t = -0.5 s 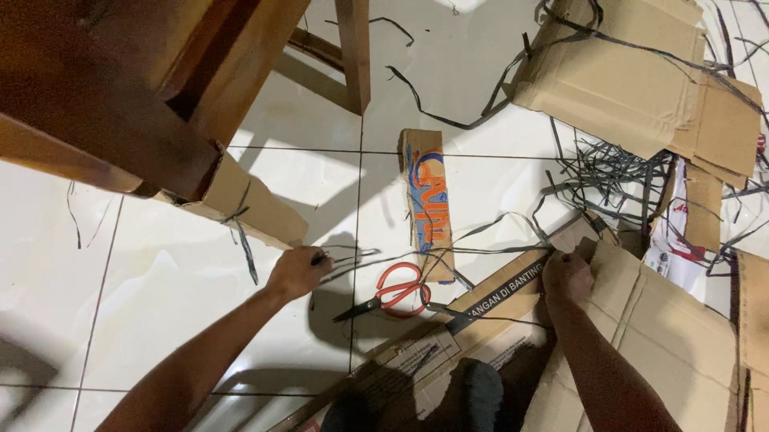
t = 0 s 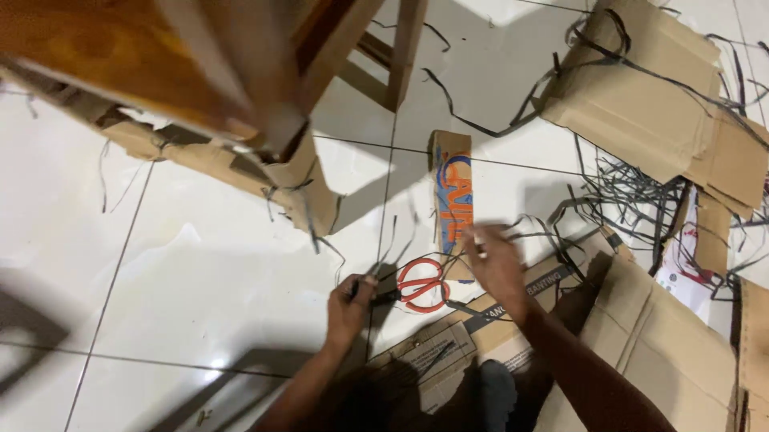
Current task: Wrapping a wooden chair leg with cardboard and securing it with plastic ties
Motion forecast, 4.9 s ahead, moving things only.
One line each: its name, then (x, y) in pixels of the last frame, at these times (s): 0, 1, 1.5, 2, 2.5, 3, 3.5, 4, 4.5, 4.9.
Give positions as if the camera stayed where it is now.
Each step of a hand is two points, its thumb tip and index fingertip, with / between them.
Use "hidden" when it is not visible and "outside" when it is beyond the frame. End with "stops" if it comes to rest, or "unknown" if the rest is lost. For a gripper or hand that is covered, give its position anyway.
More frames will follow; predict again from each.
short black plastic tie: (382, 262) (313, 241) (309, 232) (303, 231) (303, 233) (302, 230) (315, 231) (318, 229) (326, 239) (314, 239)
long black plastic string: (454, 256) (264, 261) stops
left hand: (370, 278)/(375, 286) (305, 249)/(293, 234) (308, 234)/(294, 196) (303, 236)/(296, 198) (290, 222)/(280, 203) (282, 203)/(291, 204) (295, 235)/(306, 244) (316, 234)/(326, 240) (324, 243)/(327, 246) (321, 246)/(328, 252)
right hand: (464, 244)/(467, 231) (349, 218)/(358, 201) (303, 220)/(325, 219) (295, 225)/(290, 196) (302, 233)/(297, 207) (298, 229)/(295, 203) (339, 224)/(355, 206) (338, 234)/(325, 225) (339, 267)/(334, 265) (314, 242)/(310, 230)

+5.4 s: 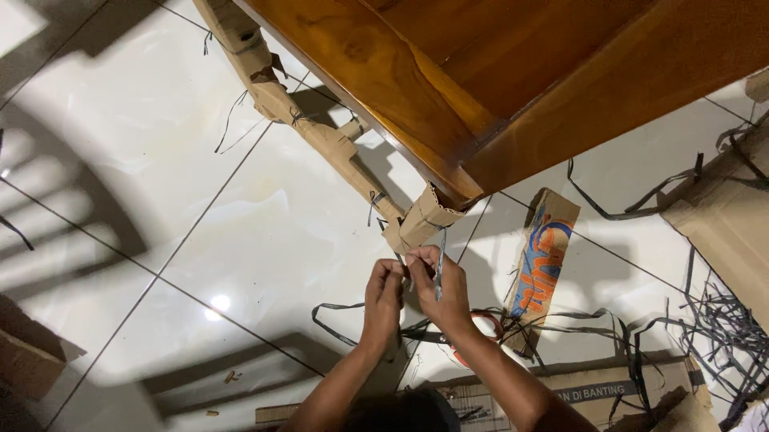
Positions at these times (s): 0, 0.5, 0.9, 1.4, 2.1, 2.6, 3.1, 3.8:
short black plastic tie: (404, 262) (410, 257) (412, 253) (405, 251) (407, 253) (404, 253) (412, 253) (406, 244)
left hand: (398, 267)/(404, 272) (409, 256)/(413, 263) (411, 259)/(414, 259) (413, 259)/(411, 261) (412, 264)/(408, 263) (416, 261)/(412, 264) (410, 257)/(407, 259) (392, 235)/(376, 249)
right hand: (410, 258)/(407, 257) (418, 271)/(415, 266) (417, 253)/(426, 251) (409, 256)/(421, 250) (406, 257)/(421, 249) (408, 256)/(410, 250) (439, 241)/(434, 244) (441, 238)/(443, 237)

